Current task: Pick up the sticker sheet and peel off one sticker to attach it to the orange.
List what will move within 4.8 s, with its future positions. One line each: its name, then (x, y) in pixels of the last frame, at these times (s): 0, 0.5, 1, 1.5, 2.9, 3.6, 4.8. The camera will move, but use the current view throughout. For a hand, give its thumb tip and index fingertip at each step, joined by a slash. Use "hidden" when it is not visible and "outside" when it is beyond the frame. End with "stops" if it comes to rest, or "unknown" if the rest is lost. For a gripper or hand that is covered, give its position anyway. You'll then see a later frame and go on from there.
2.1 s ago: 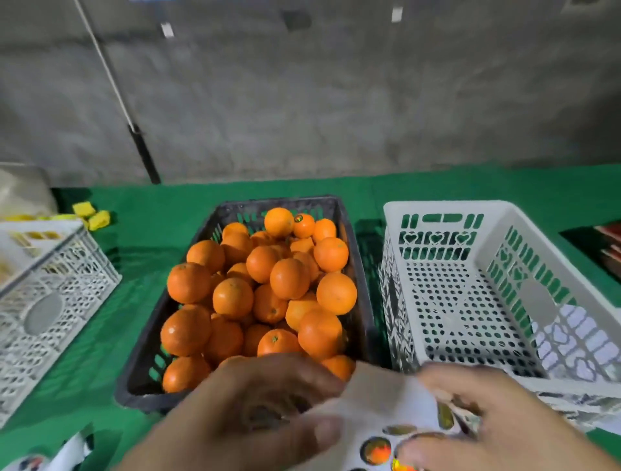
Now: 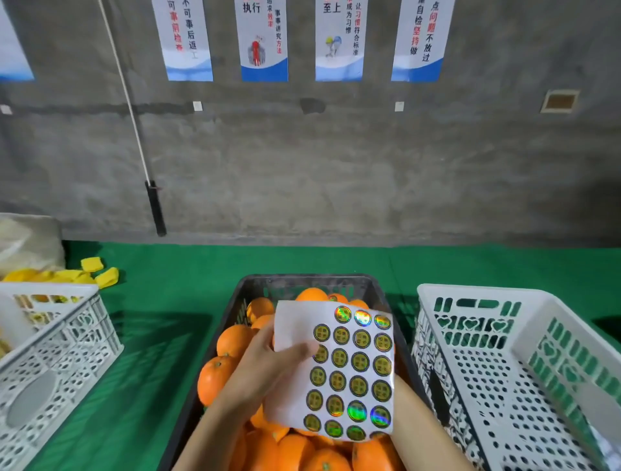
sticker sheet: (332, 369) (336, 373) (328, 384) (314, 397) (304, 402) (306, 410) (296, 398)
orange: hidden hidden (224, 340) (279, 371) (275, 367) (279, 375) (277, 366)
round holographic sticker: hidden hidden hidden hidden (305, 354) (310, 360) (292, 356)
left hand: (319, 348)/(299, 313) (324, 344)/(314, 327) (215, 305)/(233, 311) (278, 319)/(299, 348) (259, 317)/(287, 333) (268, 316)/(298, 349) (259, 313)/(293, 339)

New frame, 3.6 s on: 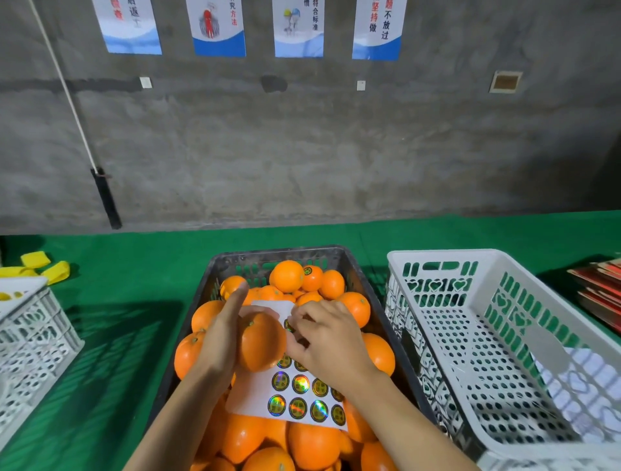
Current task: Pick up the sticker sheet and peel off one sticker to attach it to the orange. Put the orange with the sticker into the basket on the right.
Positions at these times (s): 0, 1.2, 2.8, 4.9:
sticker sheet: (289, 371) (279, 361) (284, 307) (303, 306)
orange: (260, 341) (257, 334) (412, 277) (461, 329)
round holographic sticker: (290, 324) (272, 320) hidden hidden
left hand: (245, 283)/(277, 314) (235, 283)/(272, 307) (243, 303)/(240, 270) (269, 277)/(278, 279)
right hand: (288, 330)/(296, 329) (280, 319)/(277, 321) (422, 281)/(399, 287) (404, 328)/(405, 345)

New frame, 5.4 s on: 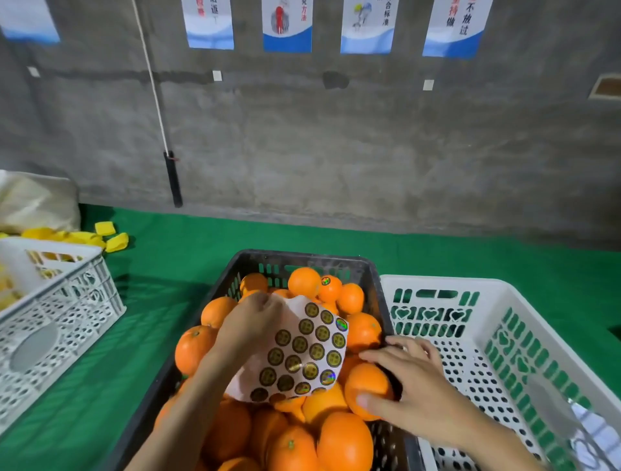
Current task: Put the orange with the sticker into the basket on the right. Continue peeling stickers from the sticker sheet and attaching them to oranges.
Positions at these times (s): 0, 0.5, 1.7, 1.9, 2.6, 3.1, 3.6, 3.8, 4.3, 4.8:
sticker sheet: (291, 352) (345, 350) (389, 371) (393, 371) (404, 382) (384, 394) (387, 393) (398, 391) (408, 400) (446, 411)
round holographic sticker: hidden hidden hidden (368, 320) (384, 316) (369, 318) (366, 325) (367, 325) (379, 326) (391, 327)
left hand: (272, 295)/(274, 311) (315, 282)/(318, 296) (382, 340)/(376, 325) (371, 330)/(375, 318) (380, 328)/(383, 324) (362, 322)/(373, 327) (359, 333)/(373, 329) (366, 326)/(375, 332) (360, 316)/(368, 339) (361, 338)/(352, 309)
right hand: (356, 404)/(349, 359) (417, 273)/(389, 282) (366, 306)/(354, 295) (376, 311)/(365, 311) (390, 309)/(386, 304) (372, 327)/(368, 318) (370, 329)/(367, 322) (372, 328)/(367, 318) (373, 318)/(375, 322) (391, 324)/(391, 328)

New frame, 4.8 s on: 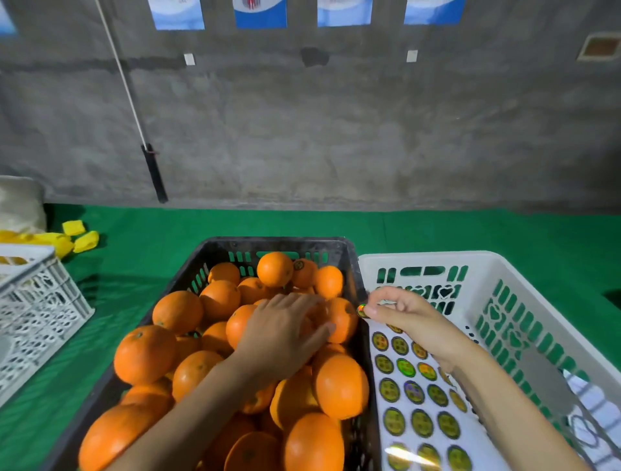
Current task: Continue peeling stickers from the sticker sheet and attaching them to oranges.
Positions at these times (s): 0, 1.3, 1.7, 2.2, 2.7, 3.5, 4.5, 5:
sticker sheet: (427, 403) (376, 388) (365, 370) (356, 345) (360, 372) (350, 376) (406, 386) (480, 371)
orange: (310, 319) (344, 288) (386, 269) (452, 307) (452, 307) hidden hidden hidden
orange: (342, 387) (342, 387) (342, 387) (342, 387) (342, 387) (342, 387) (342, 387) (322, 304)
round holographic sticker: (364, 311) (355, 302) (399, 269) hidden hidden hidden hidden hidden
round holographic sticker: hidden hidden hidden hidden (343, 305) hidden (358, 286) (368, 287)
left hand: (332, 325)/(324, 294) (357, 316)/(324, 261) (352, 320)/(354, 326) (333, 305)/(343, 292) (341, 312)/(357, 313) (337, 291)/(345, 321) (362, 343)/(357, 341) (345, 329)/(328, 285)
right hand: (363, 307)/(364, 312) (345, 305)/(344, 287) (388, 272)/(371, 293) (400, 270)/(392, 267) (340, 303)/(338, 291) (342, 311)/(340, 306) (379, 299)/(363, 287) (380, 309)/(361, 294)

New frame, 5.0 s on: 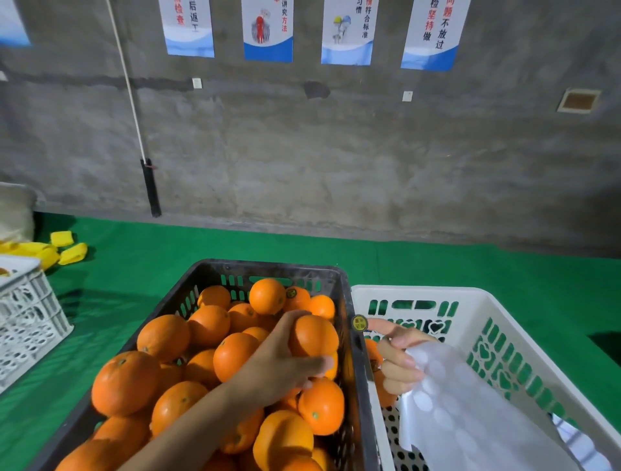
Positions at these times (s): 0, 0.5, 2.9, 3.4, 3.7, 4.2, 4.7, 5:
sticker sheet: (471, 418) (456, 423) (356, 413) (358, 410) (358, 410) (361, 409) (364, 422) (377, 431)
orange: (313, 338) (316, 341) (415, 362) hidden hidden hidden hidden hidden
round holographic sticker: (360, 322) (326, 341) hidden hidden hidden hidden hidden hidden
round holographic sticker: hidden hidden hidden (336, 340) (336, 342) (335, 341) (344, 317) (331, 341)
left hand: (335, 365)/(321, 317) (341, 348)/(323, 310) (337, 337)/(340, 343) (320, 331)/(340, 344) (315, 343)/(336, 341) (316, 345)/(332, 338) (331, 357)/(348, 362) (304, 338)/(310, 320)
right hand: (372, 345)/(353, 329) (350, 353)/(331, 340) (331, 341)/(318, 335) (337, 344)/(338, 335) (340, 339)/(339, 334) (340, 342)/(335, 333) (354, 329)/(342, 321) (345, 348)/(332, 339)

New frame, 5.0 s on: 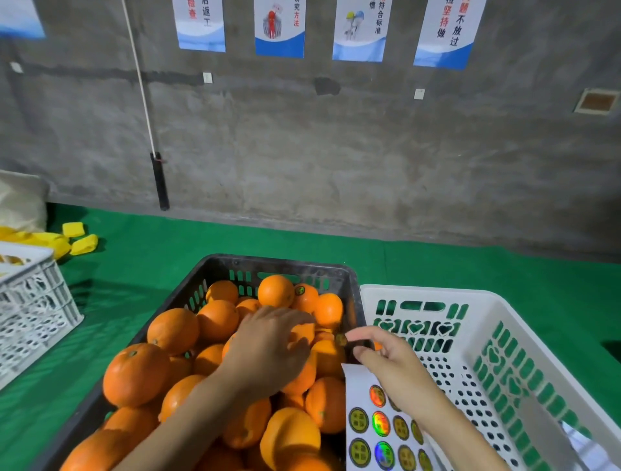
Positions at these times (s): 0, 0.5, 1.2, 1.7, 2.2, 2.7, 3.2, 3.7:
sticker sheet: (386, 432) (443, 436) (386, 435) (391, 439) (354, 414) (346, 367) (348, 389) (346, 391)
orange: (294, 367) (311, 337) (329, 354) (342, 345) (407, 315) (486, 427) hidden hidden
round holographic sticker: (341, 340) (343, 343) (344, 348) (349, 340) (426, 311) hidden hidden hidden
left hand: (313, 336)/(319, 318) (331, 367)/(310, 305) (347, 380)/(338, 314) (364, 374)/(345, 305) (354, 368)/(360, 361) (325, 330)/(329, 331) (336, 341)/(344, 342) (338, 329)/(339, 339)
right hand: (354, 347)/(341, 338) (375, 362)/(352, 343) (351, 346)/(352, 351) (333, 360)/(334, 344) (401, 311)/(378, 332) (404, 313)/(402, 308) (340, 341)/(344, 325) (339, 346)/(342, 333)

